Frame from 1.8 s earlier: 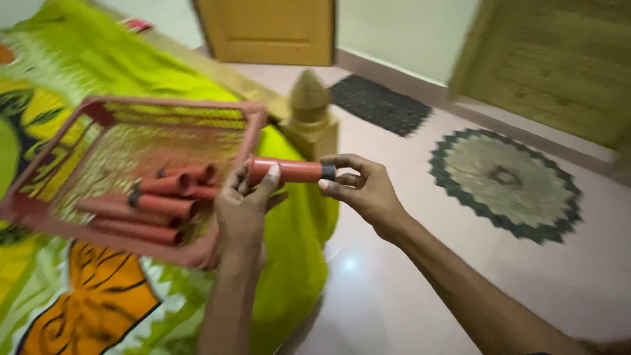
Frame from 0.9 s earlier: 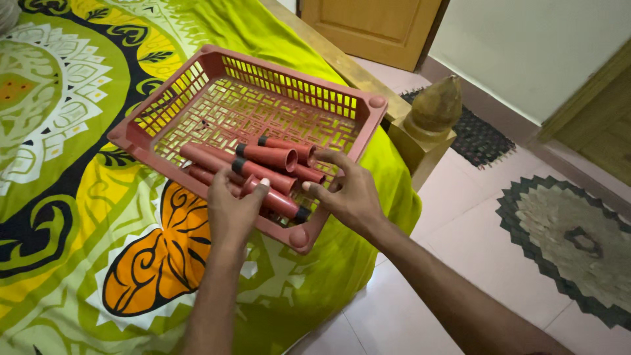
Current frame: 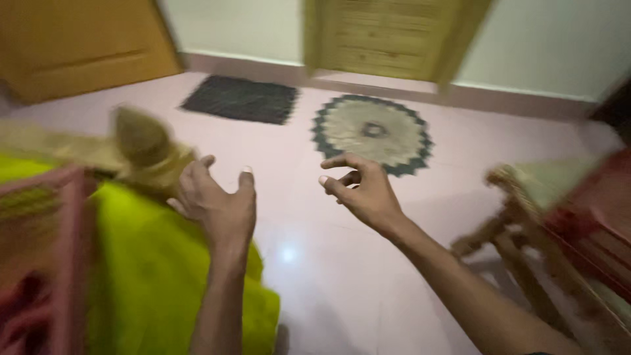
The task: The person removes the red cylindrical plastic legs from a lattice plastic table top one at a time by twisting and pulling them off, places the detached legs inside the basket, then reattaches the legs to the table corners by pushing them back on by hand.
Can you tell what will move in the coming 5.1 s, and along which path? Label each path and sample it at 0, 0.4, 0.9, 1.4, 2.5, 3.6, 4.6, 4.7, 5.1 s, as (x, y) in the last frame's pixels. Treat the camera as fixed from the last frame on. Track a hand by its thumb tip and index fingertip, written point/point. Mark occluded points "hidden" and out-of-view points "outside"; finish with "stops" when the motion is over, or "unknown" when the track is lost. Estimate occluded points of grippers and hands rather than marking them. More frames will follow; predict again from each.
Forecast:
red lattice plastic table top: (596, 227) (596, 227) outside outside outside outside outside outside outside
left hand: (248, 172)/(211, 158) (466, 191)/(446, 168) (575, 219)/(550, 196) (581, 225)/(553, 207) (574, 180)/(563, 158) outside/(628, 216) outside outside (587, 230)/(572, 196)
right hand: (323, 179)/(325, 167) (563, 226)/(569, 214) outside outside outside outside outside outside outside

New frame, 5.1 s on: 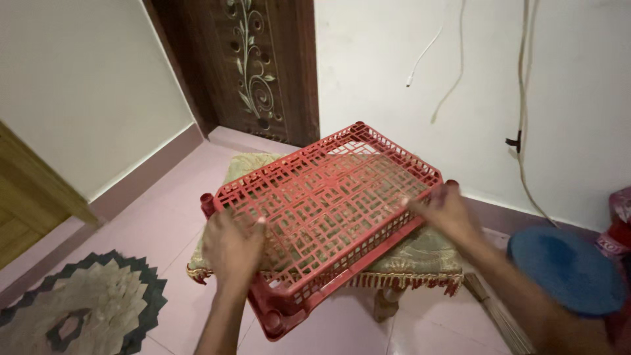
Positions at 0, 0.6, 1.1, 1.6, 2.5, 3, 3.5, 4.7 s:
red lattice plastic table top: (325, 212) (322, 191) (319, 200) (306, 199) stops
left hand: (264, 223)/(234, 213) (236, 189)/(229, 195) (243, 199)/(230, 193) (231, 256)/(198, 246) unknown
right hand: (404, 204)/(426, 203) (393, 183)/(424, 170) (386, 214)/(422, 188) (321, 211)/(341, 179) unknown

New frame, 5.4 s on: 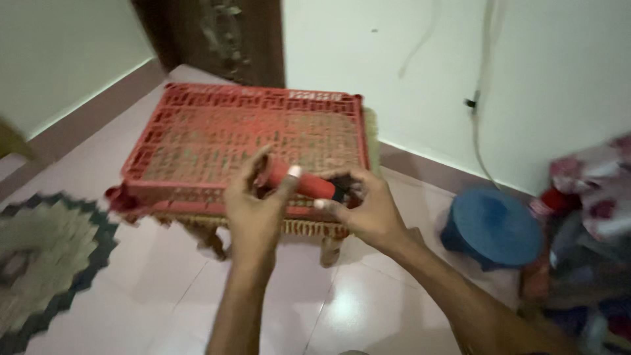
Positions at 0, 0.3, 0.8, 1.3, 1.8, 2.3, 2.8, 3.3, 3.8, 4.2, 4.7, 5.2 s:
red plastic leg with black tip: (304, 182) (373, 180) (380, 179) (392, 188) (384, 187) (387, 185) (380, 186) (382, 189) (378, 182) (381, 181) (382, 178) (384, 184)
left hand: (294, 174)/(272, 148) (385, 182)/(373, 146) (389, 188)/(386, 152) (392, 195)/(390, 181) (384, 210)/(371, 187) (395, 205)/(378, 183) (387, 205)/(371, 183) (394, 200)/(369, 184) (394, 193)/(371, 170) (387, 202)/(384, 171) (388, 201)/(384, 179) (386, 207)/(390, 168)
right hand: (321, 205)/(326, 180) (370, 210)/(380, 191) (372, 215)/(378, 201) (376, 208)/(381, 187) (406, 183)/(376, 170) (387, 197)/(389, 172) (382, 187)/(367, 165) (392, 194)/(373, 177) (391, 192)/(377, 164) (387, 190)/(377, 165) (383, 187)/(393, 172) (384, 191)/(385, 167)

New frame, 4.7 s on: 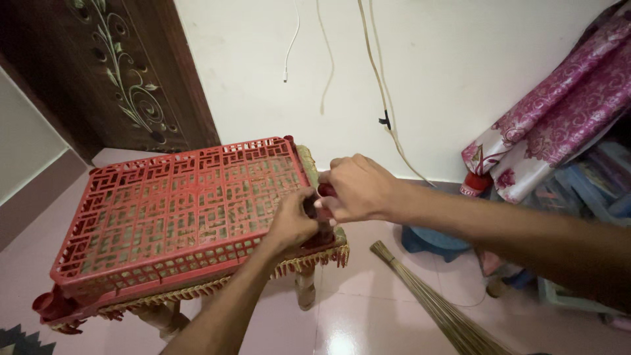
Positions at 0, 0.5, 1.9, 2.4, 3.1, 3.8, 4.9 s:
red plastic leg with black tip: (324, 204) (327, 209) (328, 206) (330, 208) (328, 216) (333, 207) (331, 208)
left hand: (337, 223)/(328, 205) (336, 230)/(330, 193) (333, 232)/(321, 185) (327, 218)/(323, 175) (346, 208)/(321, 187) (335, 220)/(345, 202) (330, 210)/(322, 202)
right hand: (327, 212)/(332, 196) (327, 215)/(322, 193) (327, 202)/(329, 184) (323, 217)/(331, 189) (317, 239)/(320, 217) (319, 235)/(328, 210) (320, 232)/(328, 221)

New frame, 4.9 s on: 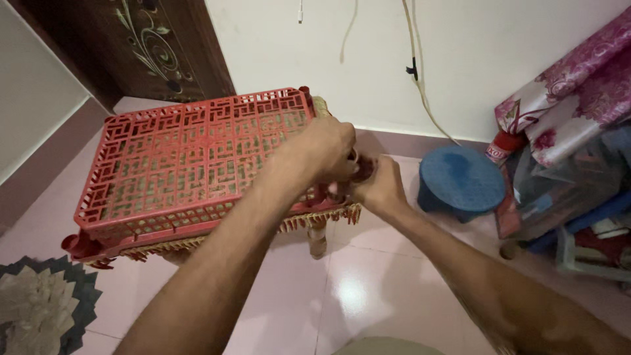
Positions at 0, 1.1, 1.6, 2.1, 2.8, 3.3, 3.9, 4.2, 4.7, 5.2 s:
red lattice plastic table top: (197, 160) (219, 155) (197, 149) (214, 171) (200, 158) (205, 157) (183, 157) stops
red plastic leg with black tip: (347, 168) (135, 93) stops
left hand: (346, 169)/(338, 160) (133, 173)/(119, 200) (138, 209)/(95, 242) (161, 235)/(151, 259) (166, 220)/(146, 237) (182, 214)/(164, 276) outside unknown
right hand: (335, 190)/(344, 180) (283, 213)/(256, 171) (288, 144)/(265, 128) (284, 171)/(266, 131) (271, 168)/(242, 163) (258, 156)/(252, 152) (42, 336)/(20, 345) outside unknown

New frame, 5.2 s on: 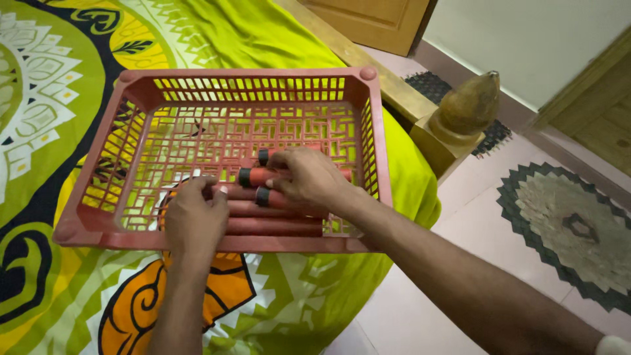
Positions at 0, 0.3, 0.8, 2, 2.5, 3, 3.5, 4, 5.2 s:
red plastic leg with black tip: (264, 177) (274, 159) (445, 148) outside outside outside outside outside outside
left hand: (221, 188)/(213, 182) (262, 154)/(246, 139) (427, 129)/(420, 121) outside outside outside outside outside outside
right hand: (268, 186)/(273, 168) (284, 165)/(282, 148) (451, 160)/(460, 135) unknown

